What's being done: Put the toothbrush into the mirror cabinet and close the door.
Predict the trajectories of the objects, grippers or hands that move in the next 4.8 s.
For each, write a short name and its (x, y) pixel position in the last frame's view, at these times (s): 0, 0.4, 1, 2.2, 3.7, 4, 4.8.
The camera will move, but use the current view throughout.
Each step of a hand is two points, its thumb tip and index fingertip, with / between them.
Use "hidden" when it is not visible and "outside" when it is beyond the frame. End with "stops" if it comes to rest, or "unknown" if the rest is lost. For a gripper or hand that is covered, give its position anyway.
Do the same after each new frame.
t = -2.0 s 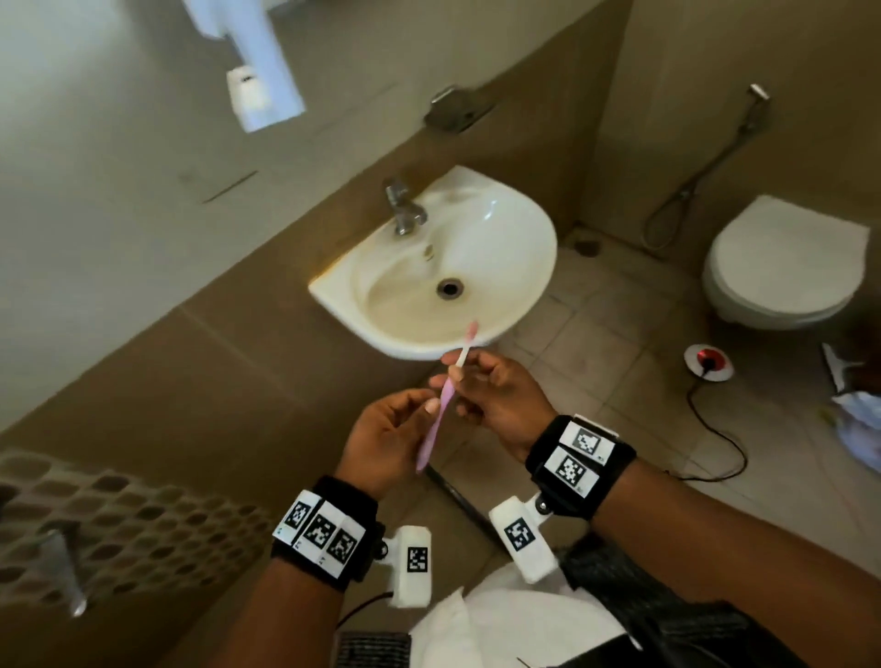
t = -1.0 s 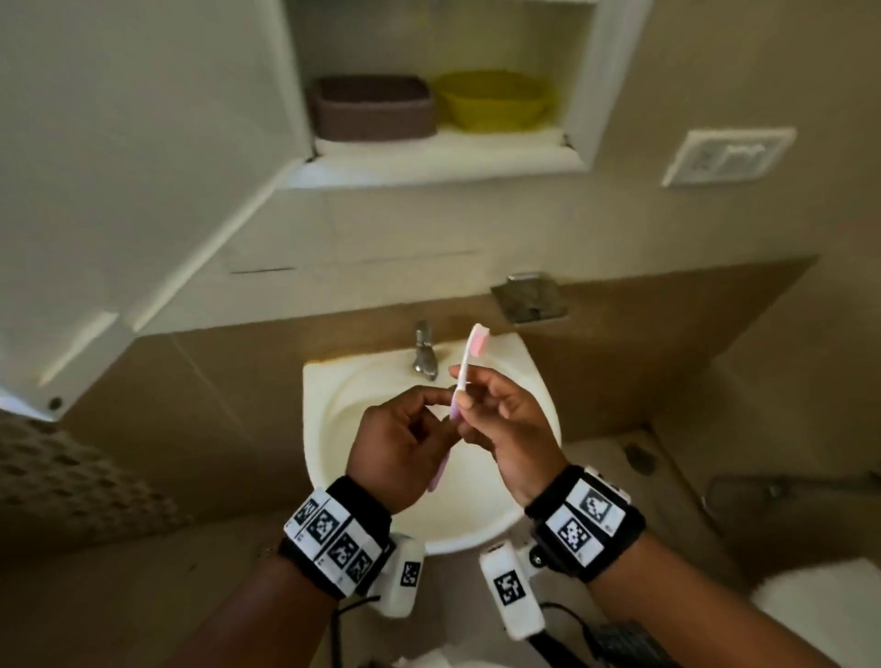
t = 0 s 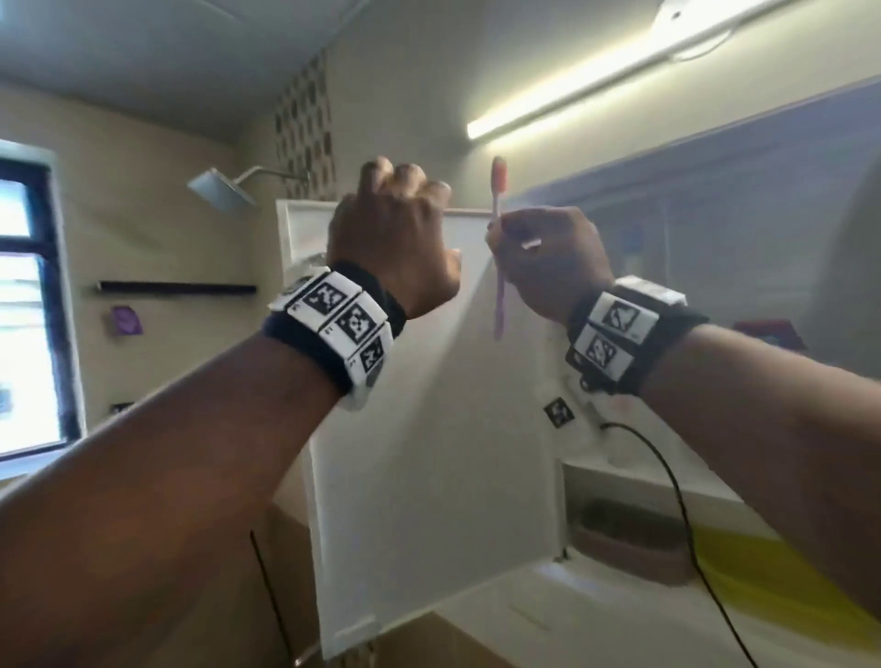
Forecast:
pink toothbrush: (498, 248) (428, 163) (409, 170) (407, 228) (408, 313) stops
white mirrored cabinet door: (434, 406) (436, 419) (437, 415) (431, 411) (402, 403) (402, 403) (362, 411)
left hand: (458, 254)/(436, 200) (428, 264)/(374, 200) (424, 269)/(377, 207) (413, 274)/(380, 205) (405, 471)/(322, 352) (374, 533)/(268, 447) (283, 582)/(353, 497)
right hand: (497, 224)/(489, 237) (422, 137)/(452, 43) (410, 152)/(399, 71) (405, 186)/(394, 138) (403, 361)/(415, 278) (386, 478)/(406, 369) (338, 580)/(381, 446)

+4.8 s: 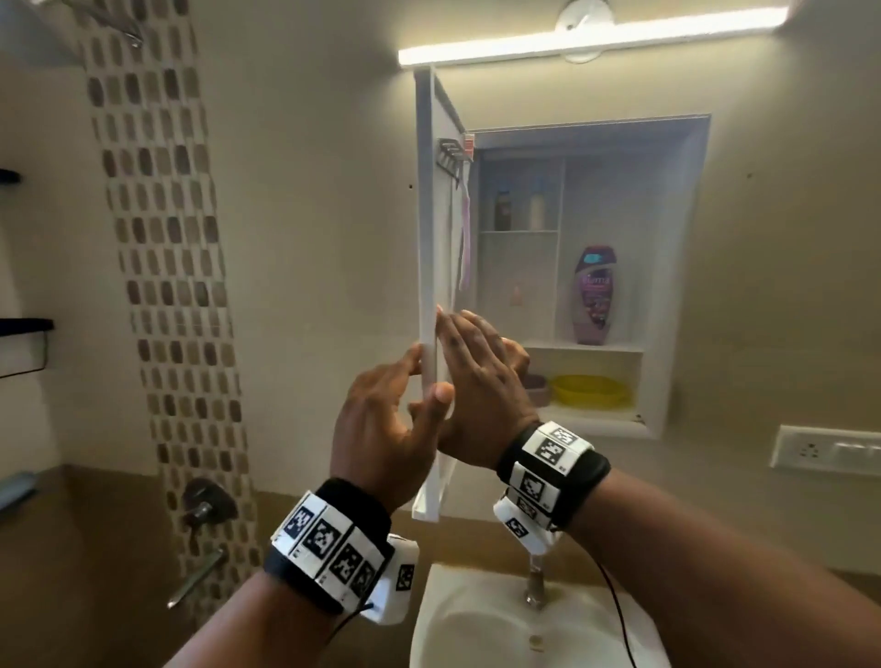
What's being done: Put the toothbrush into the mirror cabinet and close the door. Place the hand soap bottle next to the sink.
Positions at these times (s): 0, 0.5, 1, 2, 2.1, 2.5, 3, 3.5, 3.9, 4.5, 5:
white mirrored cabinet door: (440, 282) (548, 280) (565, 267) (548, 271) (555, 270) (546, 279) (551, 294) stops
left hand: (444, 382)/(424, 349) (604, 430)/(584, 369) (649, 474)/(630, 410) (642, 467)/(612, 409) (651, 425)/(631, 365) (651, 355)/(645, 296) (617, 438)/(604, 379) (420, 626)/(401, 547) outside (13, 665)/(11, 667) outside
right hand: (414, 407)/(442, 311) (563, 411)/(613, 333) (646, 414)/(668, 375) (642, 397)/(656, 363) (658, 357)/(690, 324) (661, 300)/(692, 271) (642, 353)/(685, 318) (426, 566)/(457, 497) outside/(241, 607) (79, 653)/(81, 648) (54, 525)/(48, 552)

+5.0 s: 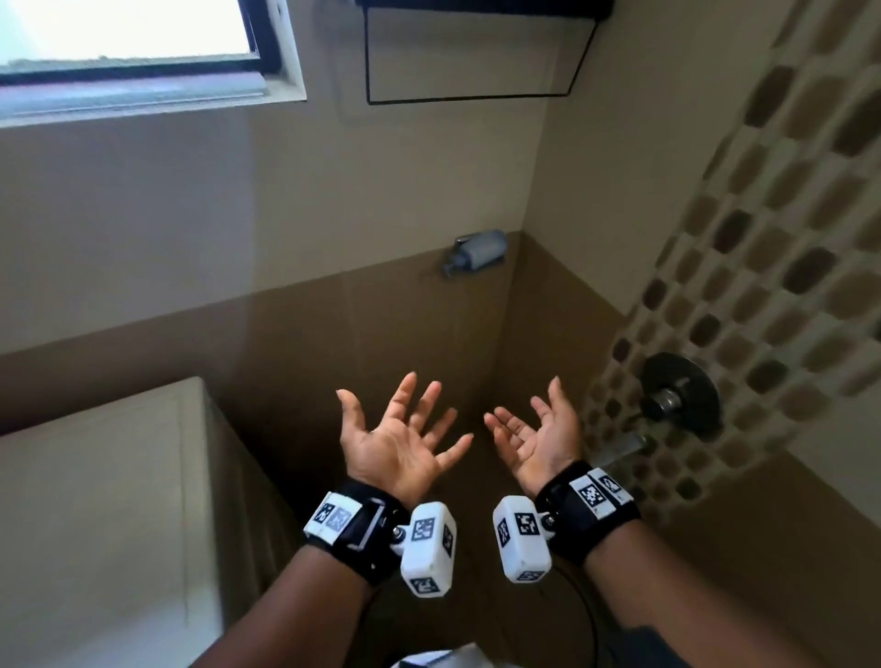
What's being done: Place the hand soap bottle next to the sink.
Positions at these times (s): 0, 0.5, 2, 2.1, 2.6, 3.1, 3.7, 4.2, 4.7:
blue hand soap pump bottle: (478, 252) (478, 252) (523, 316) (536, 328) (652, 513) outside outside outside outside
left hand: (356, 385)/(422, 376) (408, 266)/(433, 273) (501, 249)/(536, 300) (516, 258)/(554, 312) (667, 457)/(696, 541) outside outside outside outside
right hand: (554, 377)/(530, 394) (472, 271)/(475, 273) (590, 291)/(558, 284) (623, 317)/(579, 299) (730, 523)/(731, 494) outside outside outside outside

